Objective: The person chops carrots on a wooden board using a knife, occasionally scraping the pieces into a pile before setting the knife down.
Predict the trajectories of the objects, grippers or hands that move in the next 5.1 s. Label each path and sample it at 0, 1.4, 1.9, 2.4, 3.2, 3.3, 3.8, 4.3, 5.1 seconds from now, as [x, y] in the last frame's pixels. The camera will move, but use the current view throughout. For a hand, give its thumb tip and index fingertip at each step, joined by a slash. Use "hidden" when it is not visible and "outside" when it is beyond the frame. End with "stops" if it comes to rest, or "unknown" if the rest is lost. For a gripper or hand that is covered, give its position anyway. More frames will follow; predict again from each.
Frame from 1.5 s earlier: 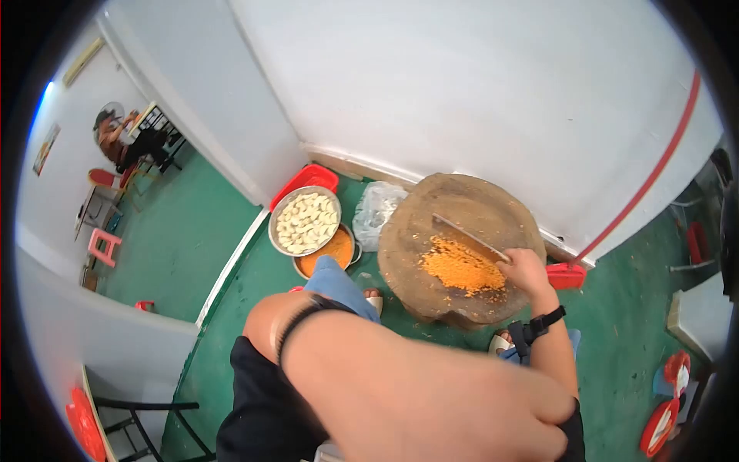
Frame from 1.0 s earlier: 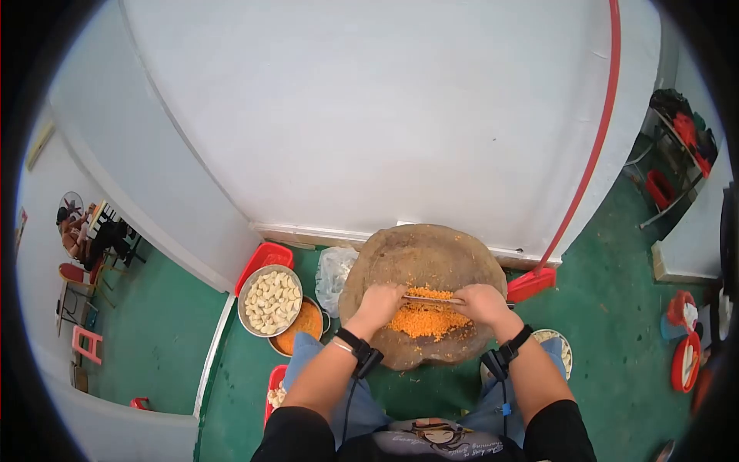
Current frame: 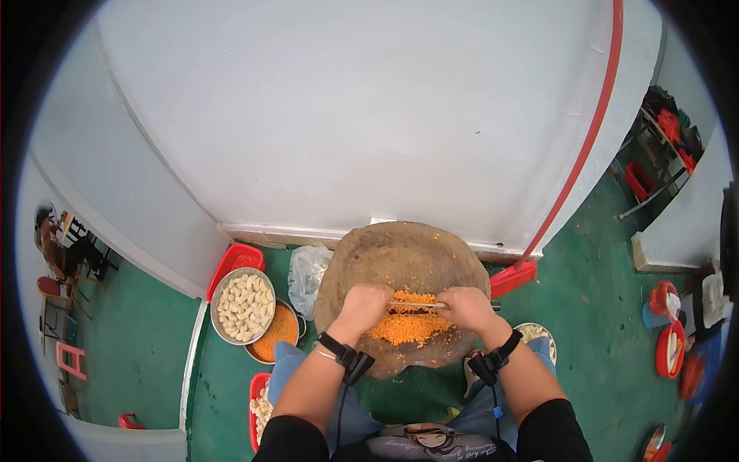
metal cleaver knife: [420, 305] [416, 305] [416, 287] [419, 308] [419, 311] stops
left hand: [384, 303]/[382, 301] [383, 305]/[382, 304] [384, 287]/[386, 285] [384, 309]/[383, 309] [386, 312]/[385, 311] [387, 315]/[387, 314] [386, 315]/[387, 314] [386, 316]/[388, 314] [393, 313]/[393, 312]
right hand: [437, 309]/[443, 306] [435, 311]/[441, 309] [435, 292]/[438, 289] [438, 310]/[440, 308] [438, 313]/[442, 310] [438, 314]/[441, 313] [437, 315]/[441, 314] [437, 315]/[441, 314] [442, 311]/[446, 309]

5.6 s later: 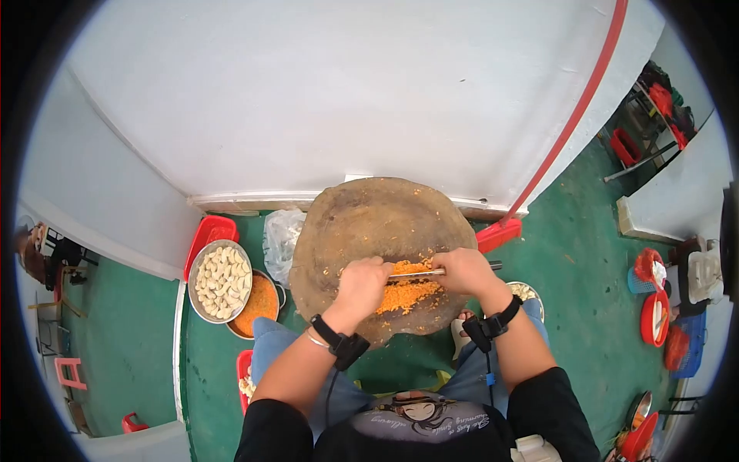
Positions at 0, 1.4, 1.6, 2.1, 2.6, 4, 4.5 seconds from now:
metal cleaver knife: [416, 274] [417, 258] [417, 258] [411, 263] [420, 263] [407, 268] [401, 271]
left hand: [381, 278]/[382, 277] [386, 260]/[389, 260] [387, 260]/[389, 261] [377, 265]/[380, 266] [388, 266]/[392, 266] [375, 271]/[377, 271] [372, 273]/[374, 273]
right hand: [435, 275]/[437, 271] [442, 257]/[443, 255] [443, 257]/[444, 256] [434, 266]/[437, 263] [445, 266]/[447, 263] [431, 272]/[435, 269] [427, 275]/[432, 272]

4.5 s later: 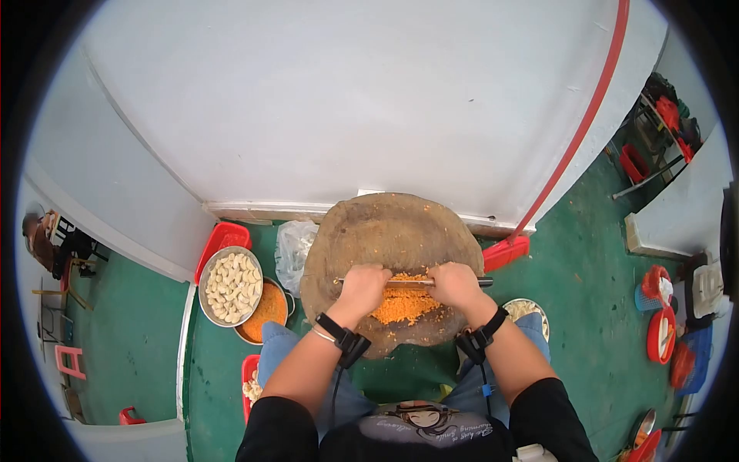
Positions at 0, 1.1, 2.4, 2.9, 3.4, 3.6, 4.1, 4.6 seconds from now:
metal cleaver knife: [408, 283] [404, 288] [399, 297] [397, 299] [395, 299] stops
left hand: [380, 284]/[382, 283] [377, 289]/[378, 287] [373, 300]/[373, 297] [372, 300]/[372, 300] [366, 303]/[368, 301] [367, 301]/[368, 299] [365, 294]/[366, 293] [364, 295]/[366, 294]
right hand: [433, 288]/[438, 285] [428, 290]/[433, 287] [423, 298]/[430, 294] [421, 300]/[428, 297] [417, 304]/[423, 301] [414, 301]/[422, 299] stops

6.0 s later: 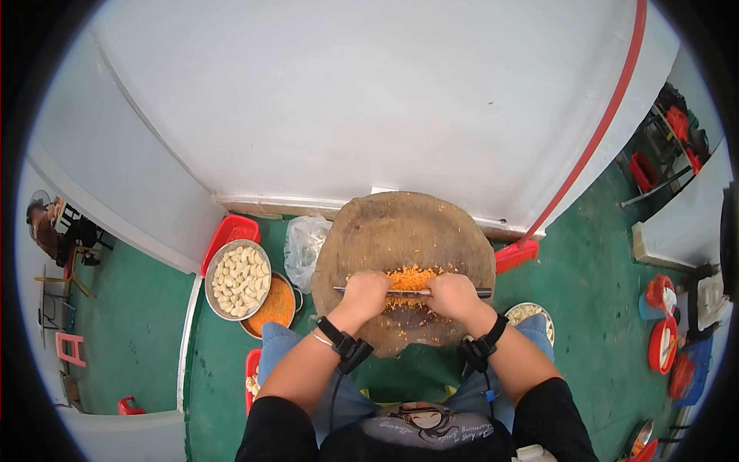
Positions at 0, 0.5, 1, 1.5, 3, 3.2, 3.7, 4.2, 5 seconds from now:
left hand: [379, 293]/[382, 293] [381, 291]/[382, 290] [384, 296]/[385, 295] [384, 300]/[388, 297] [385, 281]/[389, 280] [386, 281]/[388, 280] [387, 288]/[389, 287] [388, 280]/[391, 280] [391, 284]/[393, 284]
right hand: [427, 298]/[434, 295] [428, 295]/[436, 293] [432, 300]/[439, 297] [432, 302]/[439, 298] [434, 283]/[439, 281] [433, 287]/[440, 284] [432, 294]/[440, 290] [435, 287]/[441, 283] [437, 288]/[443, 284]

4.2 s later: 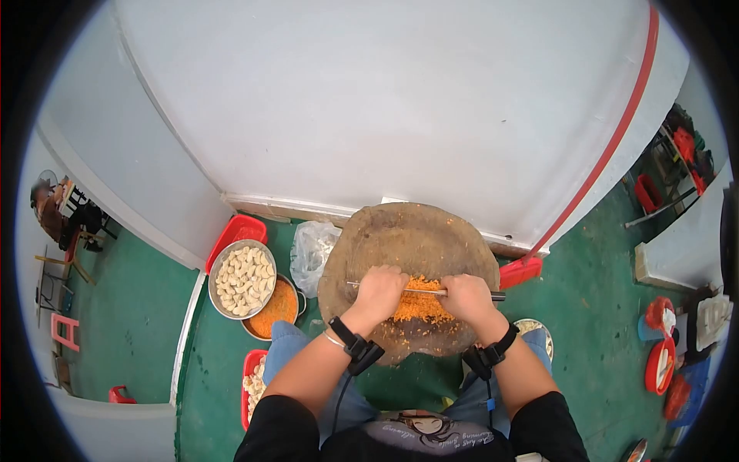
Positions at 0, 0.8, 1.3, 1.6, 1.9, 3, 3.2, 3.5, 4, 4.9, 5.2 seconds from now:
metal cleaver knife: [420, 291] [422, 292] [430, 294] [436, 292] [437, 294] [433, 294] [431, 292] [430, 288] [427, 286] [424, 287] [421, 290]
left hand: [396, 289]/[398, 289] [398, 292]/[400, 292] [409, 295]/[411, 294] [415, 294]/[417, 293] [415, 295]/[416, 295] [412, 296]/[413, 296] [410, 293]/[410, 293] [407, 291]/[408, 291] [406, 285]/[407, 285] [401, 285]/[403, 284] [399, 288]/[398, 288]
right hand: [441, 297]/[447, 295] [443, 299]/[448, 295] [452, 299]/[457, 293] [458, 296]/[462, 291] [458, 301]/[463, 296] [454, 300]/[460, 295] [451, 299]/[457, 293] [450, 297]/[455, 291] [448, 293]/[453, 289] [444, 291]/[450, 290] [442, 295]/[448, 294]

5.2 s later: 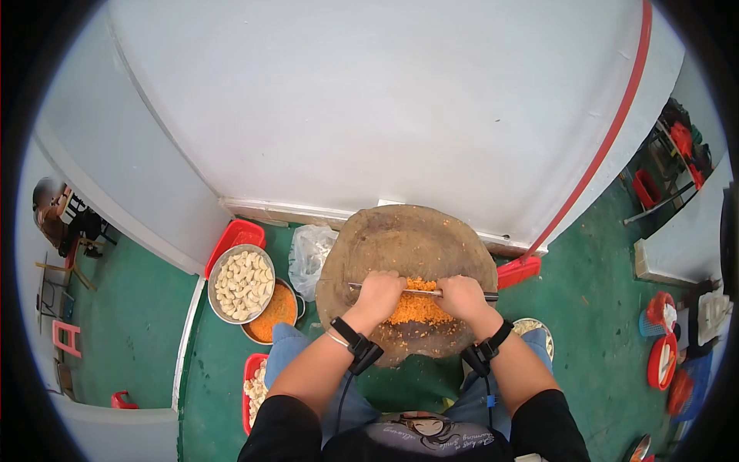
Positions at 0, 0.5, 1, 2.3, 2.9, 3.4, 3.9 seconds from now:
metal cleaver knife: [418, 291] [415, 296] [376, 309] [404, 299] stops
left hand: [396, 289]/[395, 290] [392, 294]/[394, 293] [352, 303]/[350, 298] [382, 300]/[379, 298] stops
right hand: [439, 297]/[445, 295] [436, 302]/[443, 300] [398, 325]/[406, 316] [426, 313]/[432, 304] stops

